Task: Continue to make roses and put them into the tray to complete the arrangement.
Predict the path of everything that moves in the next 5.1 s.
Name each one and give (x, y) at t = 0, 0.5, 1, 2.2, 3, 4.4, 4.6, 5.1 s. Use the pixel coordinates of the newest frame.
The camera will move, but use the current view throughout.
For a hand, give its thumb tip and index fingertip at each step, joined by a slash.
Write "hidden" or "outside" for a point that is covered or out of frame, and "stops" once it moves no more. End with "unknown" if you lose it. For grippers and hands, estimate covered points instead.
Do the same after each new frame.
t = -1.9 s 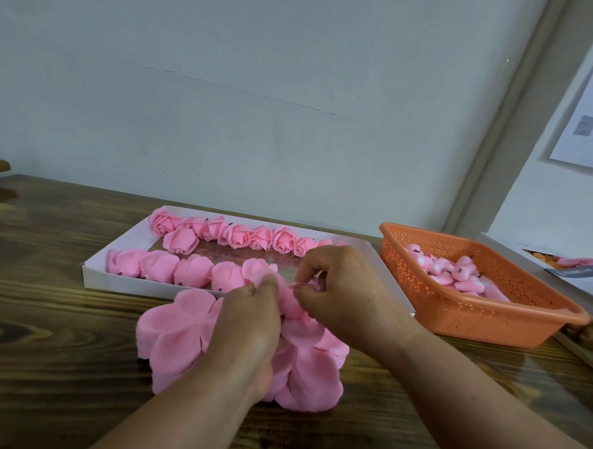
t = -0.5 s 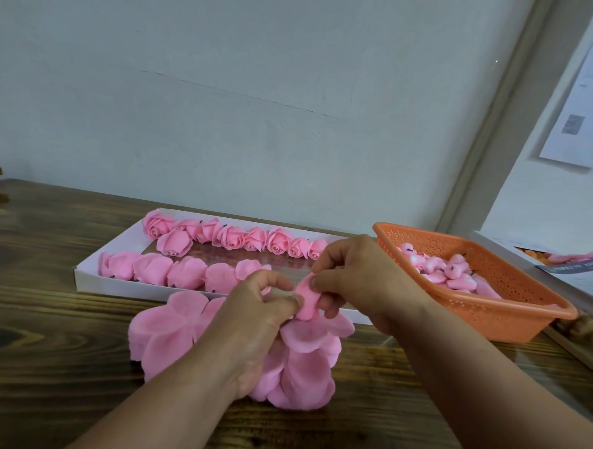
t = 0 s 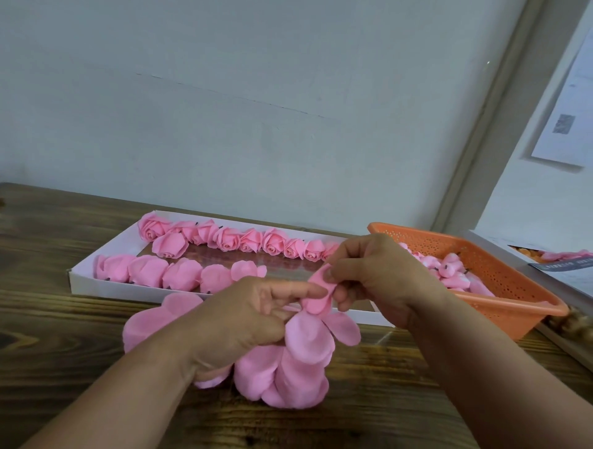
pink foam rose: (318, 296) (314, 299) (295, 298) (291, 283) (291, 281) (294, 285) (295, 285) (299, 290)
left hand: (310, 336)/(329, 300) (306, 316)/(321, 315) (292, 289)/(284, 290) (287, 279)/(295, 263) (287, 278)/(299, 273) (292, 278)/(291, 286) (301, 283)/(299, 290) (306, 284)/(304, 289)
right hand: (323, 278)/(329, 282) (315, 284)/(321, 286) (300, 281)/(301, 288) (294, 266)/(295, 278) (298, 274)/(299, 274) (305, 310)/(285, 303) (291, 310)/(292, 303) (291, 305)/(282, 291)

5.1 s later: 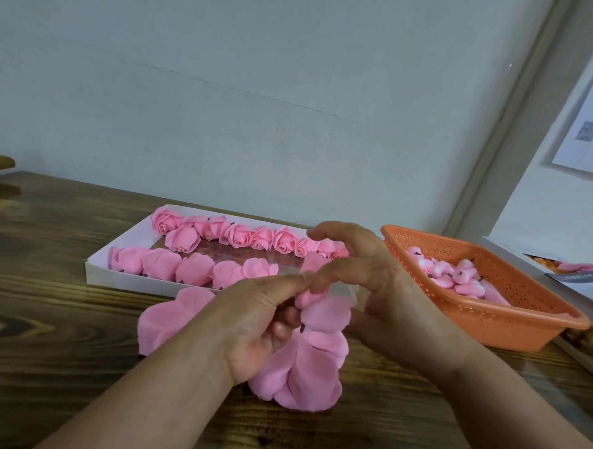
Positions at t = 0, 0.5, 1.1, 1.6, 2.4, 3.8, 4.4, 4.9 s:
pink foam rose: (317, 292) (319, 277) (325, 276) (329, 282) (326, 277) (326, 280) (331, 291) (335, 297)
left hand: (324, 285)/(322, 291) (318, 296)/(313, 295) (324, 278)/(334, 291) (324, 284)/(330, 299) (326, 281)/(327, 289) (325, 277)/(336, 288) (332, 290)/(343, 302) (335, 297)/(339, 314)
right hand: (308, 306)/(300, 291) (312, 272)/(313, 279) (315, 268)/(323, 279) (349, 246)/(341, 281) (317, 295)/(322, 265) (332, 283)/(331, 274) (340, 266)/(343, 290) (340, 256)/(352, 306)

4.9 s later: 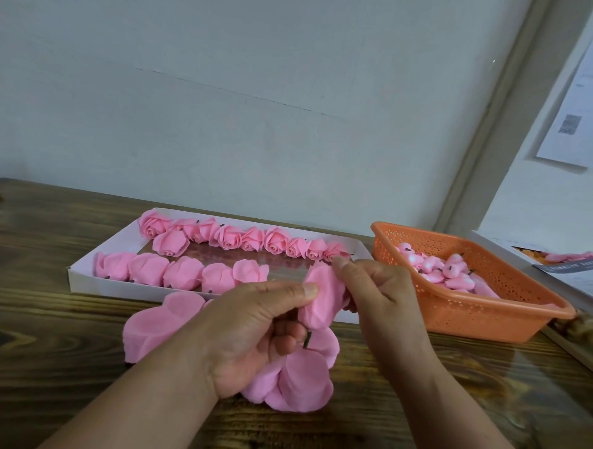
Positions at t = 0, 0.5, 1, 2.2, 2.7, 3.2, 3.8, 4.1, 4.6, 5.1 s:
pink foam rose: (322, 296) (321, 303) (311, 293) (300, 294) (297, 321) (296, 345) (257, 289) (244, 291) (246, 281) (279, 281)
left hand: (321, 297)/(326, 314) (323, 303)/(332, 315) (311, 295)/(321, 308) (316, 288)/(317, 274) unknown
right hand: (327, 255)/(340, 305) (325, 265)/(334, 305) (318, 289)/(328, 305) (300, 289)/(298, 281) (314, 308)/(305, 308) (313, 303)/(308, 295) (252, 288)/(256, 299) (256, 285)/(241, 285) (257, 259)/(260, 268) (283, 276)/(287, 277)

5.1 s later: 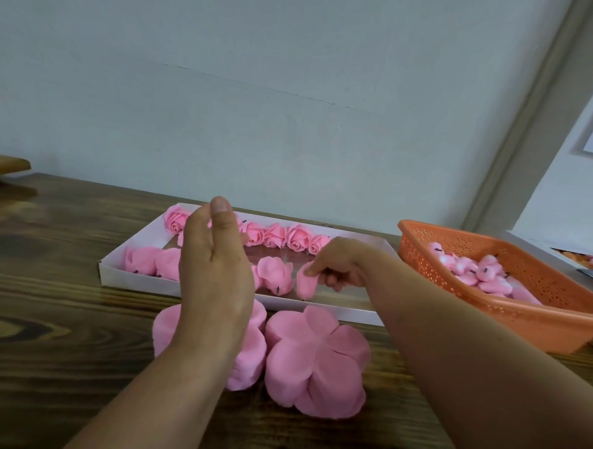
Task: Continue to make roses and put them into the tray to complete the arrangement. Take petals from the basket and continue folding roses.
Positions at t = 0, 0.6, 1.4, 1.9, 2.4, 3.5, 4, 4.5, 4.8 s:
pink rosebud core with stem: hidden hidden hidden hidden hidden (488, 231) (475, 235) (453, 242) (447, 252)
left hand: (213, 200)/(219, 191) (212, 200)/(221, 198) (288, 307)/(297, 316) (294, 314)/(290, 327) (296, 312)/(298, 321) (308, 298)/(314, 306) (309, 309)/(309, 312) (306, 307)/(310, 312) (293, 300)/(303, 307)
right hand: (308, 274)/(313, 276) (304, 278)/(308, 287) (471, 272)/(485, 272) (494, 302)/(494, 301) (480, 294)/(465, 304) (486, 241)/(493, 241) (469, 240)/(475, 243) (450, 250)/(449, 243) (444, 253)/(445, 254)

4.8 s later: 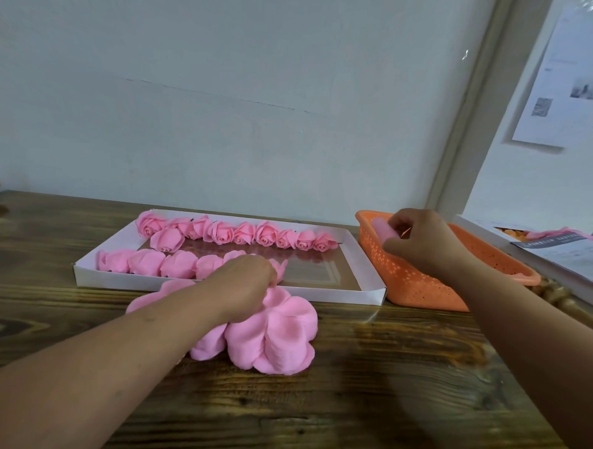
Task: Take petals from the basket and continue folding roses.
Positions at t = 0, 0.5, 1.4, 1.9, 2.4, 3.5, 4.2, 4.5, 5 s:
pink rosebud core with stem: (385, 231) (362, 243) (316, 271) (306, 268) (321, 229) (303, 236) (311, 229) (298, 247) (303, 254)
pink five-petal foam sheet: (271, 312) (271, 312) (276, 305) (277, 288) (287, 248) (280, 273) stops
left hand: (257, 284)/(267, 290) (272, 291)/(282, 297) (276, 265)/(276, 274) (286, 257)/(288, 263) (279, 253)/(289, 273) (290, 249)/(308, 250) (270, 260)/(282, 257) (272, 261)/(285, 261) (269, 263)/(284, 262)
right hand: (381, 232)/(383, 233) (355, 243)/(360, 247) (313, 276)/(311, 278) (303, 272)/(295, 276) (318, 235)/(318, 262) (295, 240)/(298, 246) (308, 234)/(298, 232) (295, 251)/(288, 245) (297, 261)/(296, 251)

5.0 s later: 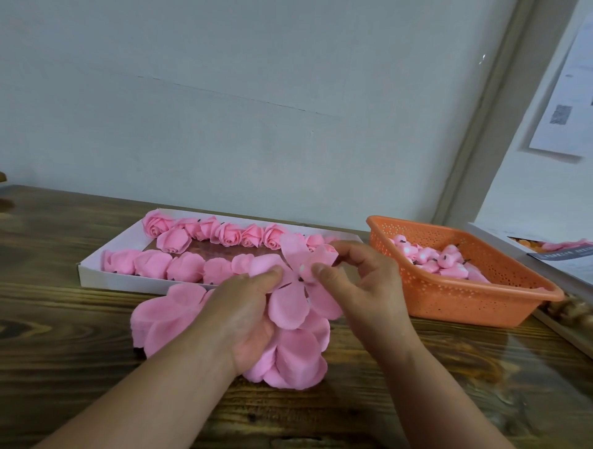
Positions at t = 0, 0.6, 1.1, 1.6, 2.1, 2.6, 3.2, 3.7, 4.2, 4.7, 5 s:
pink rosebud core with stem: (319, 262) (311, 277) (315, 273) (310, 272) (295, 285) (302, 278) (304, 269) (310, 272) (304, 272) (302, 269) (302, 268)
pink five-petal foam sheet: (298, 280) (295, 284) (294, 282) (293, 282) (285, 292) (292, 286) (297, 290) (305, 290) (296, 290) stops
left hand: (281, 269)/(296, 268) (293, 269)/(302, 274) (316, 276)/(307, 275) (302, 278)/(306, 273) (295, 280)/(299, 273) (305, 283)/(309, 273) (302, 279)/(309, 287) (307, 278)/(323, 285) (309, 287)/(312, 282) (299, 277)/(306, 285) (298, 277)/(303, 279)
right hand: (312, 269)/(311, 259) (307, 285)/(304, 274) (307, 288)/(306, 276) (308, 281)/(319, 259) (292, 293)/(300, 296) (300, 280)/(304, 278) (299, 287)/(312, 288) (311, 280)/(300, 272) (309, 278)/(295, 280) (302, 283)/(312, 283) (314, 270)/(313, 282)

